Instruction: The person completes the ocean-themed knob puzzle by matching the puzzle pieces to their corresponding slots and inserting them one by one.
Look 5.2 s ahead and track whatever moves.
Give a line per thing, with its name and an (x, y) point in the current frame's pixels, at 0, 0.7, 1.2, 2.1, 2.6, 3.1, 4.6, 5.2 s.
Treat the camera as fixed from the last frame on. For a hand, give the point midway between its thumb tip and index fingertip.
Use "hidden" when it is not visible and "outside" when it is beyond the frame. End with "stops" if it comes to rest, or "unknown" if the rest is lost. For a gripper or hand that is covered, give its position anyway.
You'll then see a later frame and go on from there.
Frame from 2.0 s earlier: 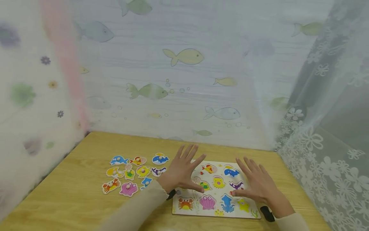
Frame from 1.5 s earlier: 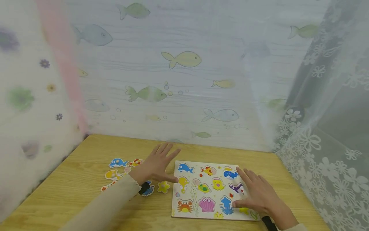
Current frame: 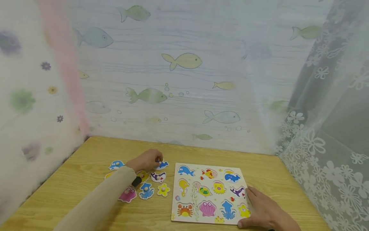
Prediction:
blue whale puzzle piece with yellow spout: (160, 164) (161, 164) (168, 163) (200, 170) (215, 173) (225, 175) (231, 177) (231, 177)
left hand: (160, 164) (161, 163) (167, 162) (199, 169) (213, 172) (223, 174) (227, 177) (228, 177)

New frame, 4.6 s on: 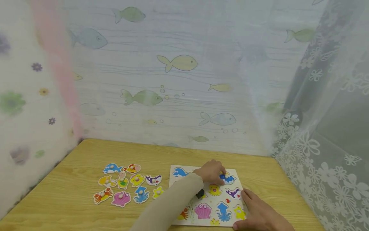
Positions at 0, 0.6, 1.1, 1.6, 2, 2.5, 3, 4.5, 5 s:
left hand: (224, 180) (225, 180) (219, 176) (205, 173) (188, 173) (161, 167) (142, 163) (133, 165) (137, 167)

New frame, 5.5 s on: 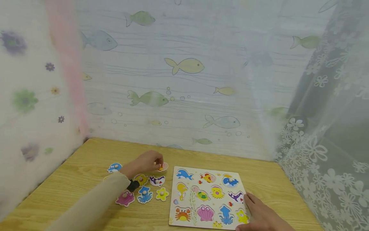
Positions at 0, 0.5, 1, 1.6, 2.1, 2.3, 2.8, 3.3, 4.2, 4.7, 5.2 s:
red, yellow and pink fish puzzle piece: (160, 167) (177, 171) (192, 175) (208, 178) stops
left hand: (160, 167) (177, 171) (192, 175) (204, 176) (208, 177) (209, 177) (208, 177) (209, 177) (185, 164) (164, 174) (143, 173)

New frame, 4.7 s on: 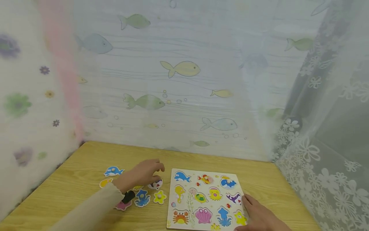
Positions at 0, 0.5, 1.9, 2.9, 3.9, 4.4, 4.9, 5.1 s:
light blue dolphin puzzle piece: (114, 171) (114, 171) (115, 172) (117, 171) (149, 171) (166, 172) (180, 175) (182, 177)
left hand: (161, 175) (141, 175) (114, 172) (117, 170) (149, 169) (166, 171) (176, 173) (179, 174)

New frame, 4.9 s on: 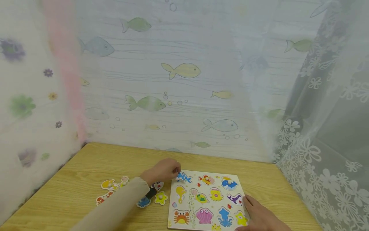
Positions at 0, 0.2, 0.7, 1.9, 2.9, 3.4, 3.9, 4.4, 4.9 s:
left hand: (177, 174) (179, 174) (183, 176) (181, 175) (163, 181) (155, 186) (155, 186) (156, 186) (158, 185)

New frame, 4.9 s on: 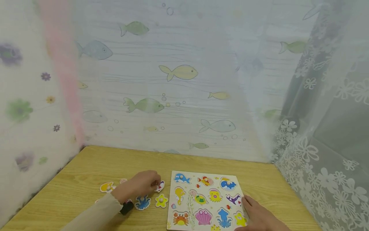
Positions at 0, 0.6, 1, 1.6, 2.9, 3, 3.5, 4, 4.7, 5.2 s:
purple and white orca puzzle piece: (157, 185) (177, 186) (191, 190) (210, 197) (231, 201) (232, 201) (234, 201) stops
left hand: (157, 187) (175, 187) (189, 191) (208, 198) (229, 201) (228, 201) (228, 202) (233, 201) (231, 198) (219, 191)

